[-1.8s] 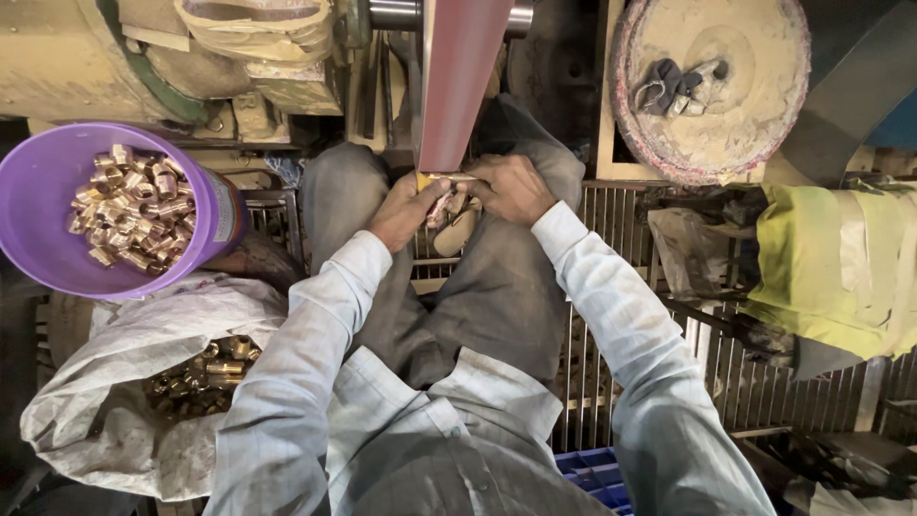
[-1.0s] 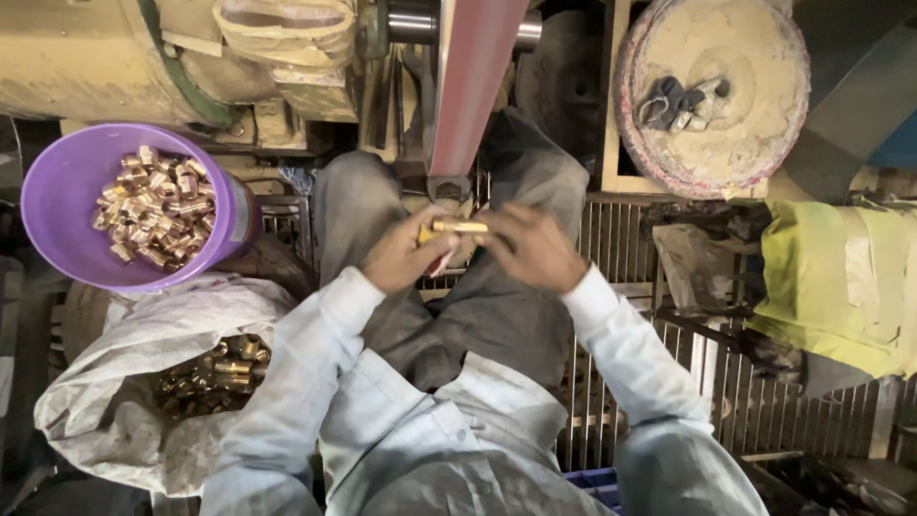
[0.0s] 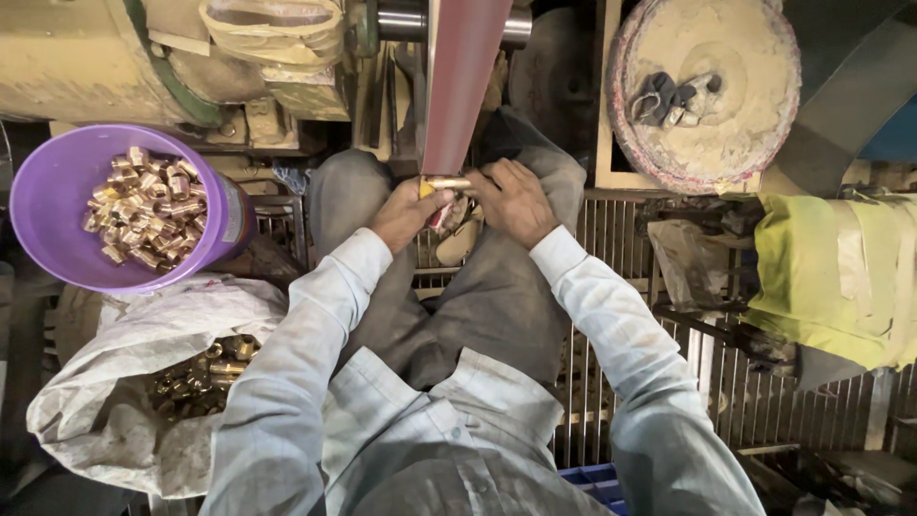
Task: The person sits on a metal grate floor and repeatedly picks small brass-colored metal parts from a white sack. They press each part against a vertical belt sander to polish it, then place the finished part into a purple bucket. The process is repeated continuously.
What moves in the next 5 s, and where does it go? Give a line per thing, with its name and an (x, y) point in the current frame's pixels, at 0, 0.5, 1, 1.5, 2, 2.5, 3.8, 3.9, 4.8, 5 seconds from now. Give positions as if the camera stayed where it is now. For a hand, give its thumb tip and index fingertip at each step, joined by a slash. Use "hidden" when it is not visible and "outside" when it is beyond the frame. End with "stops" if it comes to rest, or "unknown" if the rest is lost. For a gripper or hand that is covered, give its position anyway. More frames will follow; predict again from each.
brass sleeve fitting: (443, 182) (441, 180) (442, 178) (441, 186) (442, 238) (442, 192) (438, 174) (437, 175) (438, 211) (438, 195)
tapered brass-tipped holding rod: (463, 183) (462, 181) (467, 178) (463, 189) (477, 242) (465, 193) (459, 175) (459, 176) (470, 215) (459, 196)
yellow-handled spindle tool: (426, 188) (423, 185) (426, 187) (422, 197) (421, 247) (420, 196) (419, 180) (418, 181) (421, 217) (419, 202)
left hand: (450, 194)/(460, 197) (449, 189)/(461, 193) (449, 189)/(455, 202) (446, 202)/(447, 192) (441, 257)/(440, 216) (438, 203)/(443, 188) (437, 182)/(447, 181) (438, 182)/(448, 180) (440, 227)/(442, 203) (442, 207)/(446, 192)
right hand: (475, 190)/(467, 175) (469, 190)/(465, 171) (464, 183)/(463, 176) (467, 187)/(472, 204) (470, 253)/(467, 231) (468, 203)/(470, 180) (457, 174)/(461, 170) (457, 173)/(465, 176) (472, 225)/(466, 202) (471, 207)/(463, 184)

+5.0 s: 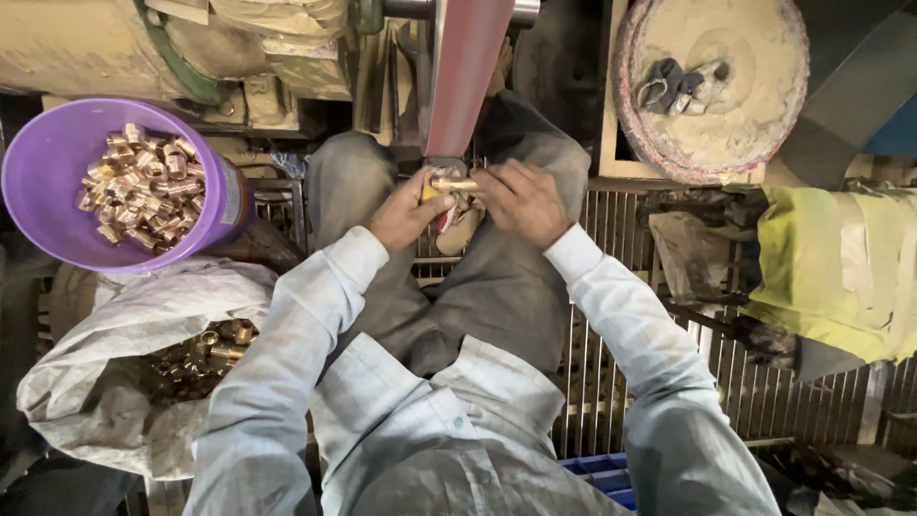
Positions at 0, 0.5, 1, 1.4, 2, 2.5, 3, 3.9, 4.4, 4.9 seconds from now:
brass sleeve fitting: (449, 183) (446, 164) (446, 165) (421, 247) (375, 303) hidden hidden hidden hidden hidden
brass sleeve fitting: hidden hidden hidden hidden hidden hidden hidden (237, 343) (375, 307) (413, 266)
tapered brass-tipped holding rod: (470, 185) (466, 165) (478, 168) (443, 254) (390, 314) (413, 290) (425, 289) (423, 305) (419, 323) (444, 286)
yellow-handled spindle tool: (428, 191) (428, 170) (430, 173) (395, 249) hidden hidden hidden hidden (336, 321) (376, 272)
left hand: (451, 196)/(456, 181) (451, 172)/(465, 171) (452, 178)/(457, 173) (419, 257)/(426, 230) (372, 274)/(388, 289) (134, 199)/(155, 199) (150, 235)/(166, 247) (249, 354)/(240, 333) (378, 326)/(384, 295) (418, 286)/(426, 264)
right hand: (482, 197)/(475, 173) (471, 174)/(470, 151) (475, 159)/(474, 179) (455, 258)/(465, 275) (383, 327)/(391, 321) (418, 301)/(427, 299) (432, 302)/(438, 302) (429, 317)/(430, 305) (424, 341)/(430, 312) (446, 299)/(445, 311)

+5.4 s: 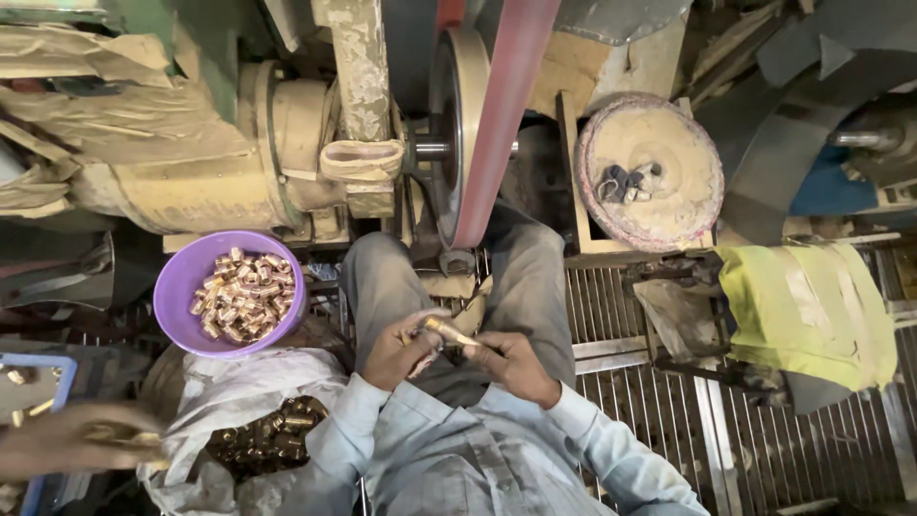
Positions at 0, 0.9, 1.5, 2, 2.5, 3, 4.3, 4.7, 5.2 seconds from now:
brass sleeve fitting: (440, 327) (450, 341) (457, 334) (459, 321) (452, 277) (450, 257) (447, 258) (451, 266) (449, 255)
tapered brass-tipped holding rod: (467, 341) (472, 346) (489, 343) (492, 323) (483, 277) (476, 256) (472, 255) (472, 267) (473, 255)
yellow-handled spindle tool: (410, 334) (420, 330) (429, 325) (430, 326) (431, 284) (431, 262) (429, 263) (433, 271) (429, 262)
left hand: (436, 337)/(448, 317) (439, 318)/(434, 330) (441, 314)/(440, 323) (447, 331)/(449, 313) (449, 290)/(452, 281) (447, 265)/(451, 265) (445, 266)/(447, 264) (452, 273)/(452, 269) (446, 263)/(450, 262)
right hand: (466, 349)/(462, 354) (474, 355)/(478, 331) (475, 351)/(477, 338) (499, 333)/(503, 318) (486, 284)/(482, 269) (474, 263)/(474, 252) (470, 262)/(474, 254) (480, 274)/(478, 275) (472, 262)/(469, 252)

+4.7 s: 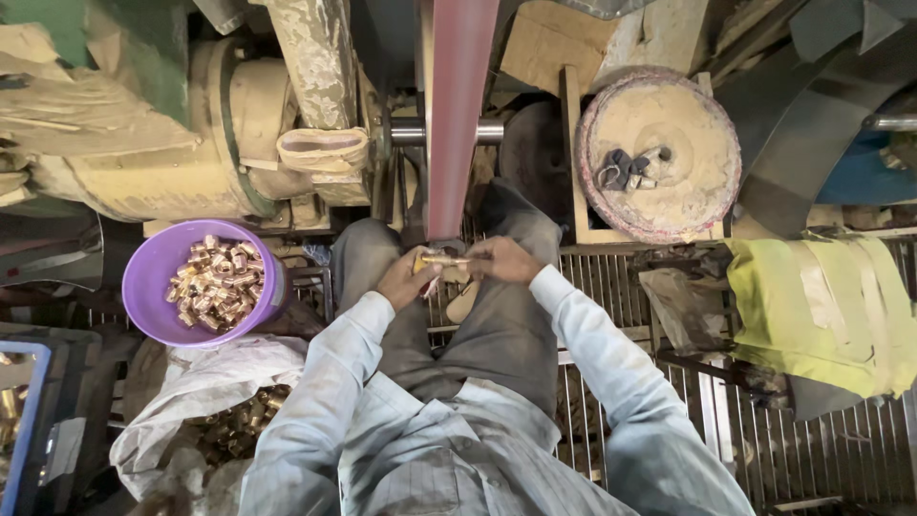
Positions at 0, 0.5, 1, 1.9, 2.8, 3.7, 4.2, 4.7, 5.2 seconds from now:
right hand: (466, 268)/(466, 269) (458, 256)/(455, 245) (456, 254)/(459, 244) (457, 255)/(455, 243) (456, 241)/(458, 255) (463, 257)/(456, 242) (456, 250)/(454, 244) (454, 250)/(460, 253) (460, 269)/(462, 281)

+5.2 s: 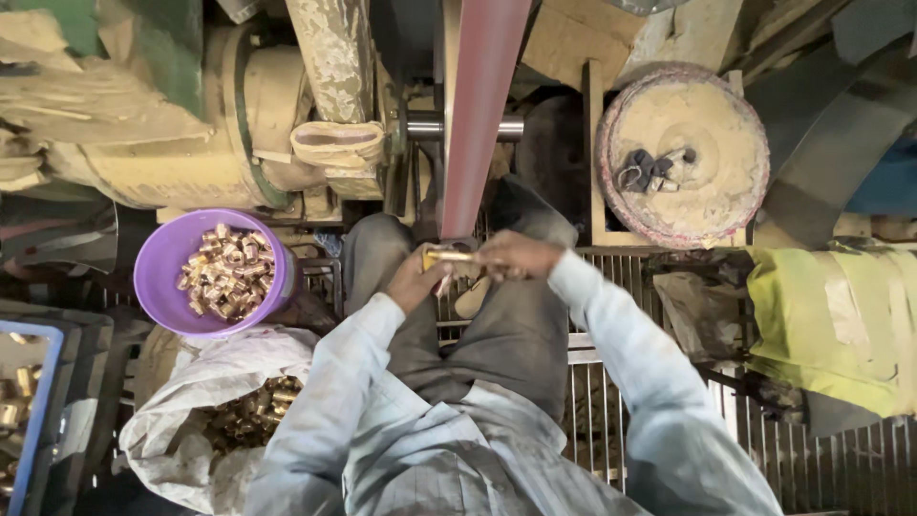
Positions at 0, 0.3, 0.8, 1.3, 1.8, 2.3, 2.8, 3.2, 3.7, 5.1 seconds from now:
brass sleeve fitting: (449, 255) (454, 282) (453, 243) (449, 241) (442, 272) (413, 329) (370, 343) (350, 356) (297, 351) (171, 286)
tapered brass-tipped holding rod: (471, 258) (484, 287) (472, 241) (471, 240) (465, 281) (429, 347) (381, 362) (362, 370) (370, 373) (413, 359)
yellow-handled spindle tool: (427, 259) (434, 288) (433, 247) (430, 245) (423, 276) (383, 320) hidden hidden hidden hidden
left hand: (451, 262)/(453, 255) (457, 298)/(450, 272) (451, 253)/(455, 248) (450, 248)/(453, 248) (444, 281)/(450, 271) (401, 316)/(411, 315) (355, 319)/(369, 332) (324, 326)/(348, 340) (261, 333)/(290, 341) (294, 389)/(286, 388)
right hand: (477, 259)/(478, 271) (492, 296)/(488, 275) (480, 252)/(477, 236) (469, 243)/(470, 237) (477, 281)/(483, 295) (439, 342)/(438, 370) (383, 363)/(401, 382) (364, 371)/(387, 388) (385, 373)/(409, 389) (421, 371)/(435, 384)

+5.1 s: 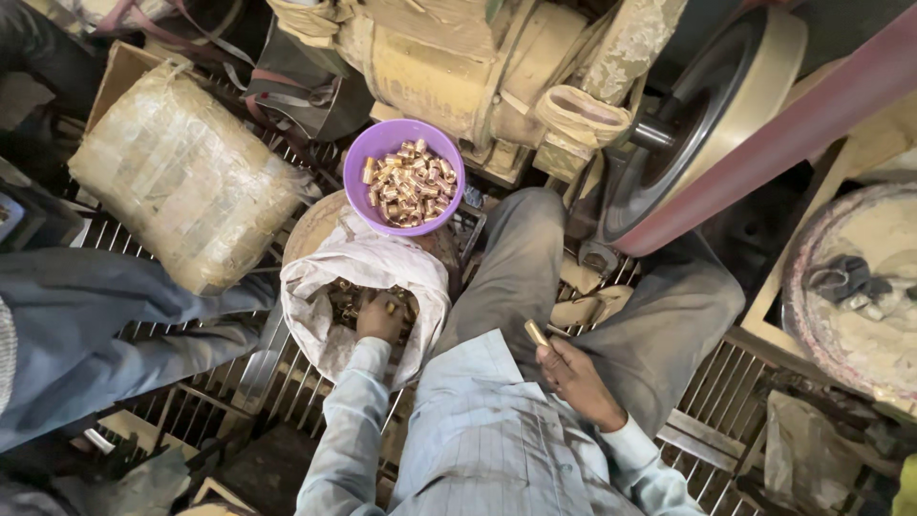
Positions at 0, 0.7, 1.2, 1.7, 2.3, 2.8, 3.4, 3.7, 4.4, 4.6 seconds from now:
brass sleeve fitting: (391, 305) (514, 349) (562, 341) (563, 333) (563, 329) (572, 338) (570, 322) (593, 323) (597, 319) (589, 315)
tapered brass-tipped holding rod: (539, 335) (545, 343) (592, 349) (599, 355) (585, 348) (591, 360) (601, 357) (622, 351) (628, 350) (628, 343)
yellow-handled spindle tool: hidden (483, 322) (533, 328) (526, 320) (525, 314) (547, 315) (519, 285) (507, 273) (527, 293) (562, 306)
left hand: (404, 304)/(398, 299) (508, 345)/(507, 317) (549, 332)/(563, 341) (553, 344)/(563, 326) (551, 324)/(562, 321) (573, 314)/(560, 327) (554, 300)/(563, 306) (510, 286)/(509, 257) (541, 306)/(538, 291) (572, 324)/(584, 301)
right hand: (542, 349)/(548, 367) (525, 365)/(520, 325) (556, 352)/(572, 336) (586, 359)/(604, 333) (578, 360)/(592, 335) (578, 365)/(587, 344) (585, 356)/(589, 337) (613, 359)/(627, 341) (619, 360)/(631, 343) (617, 350)/(623, 331)

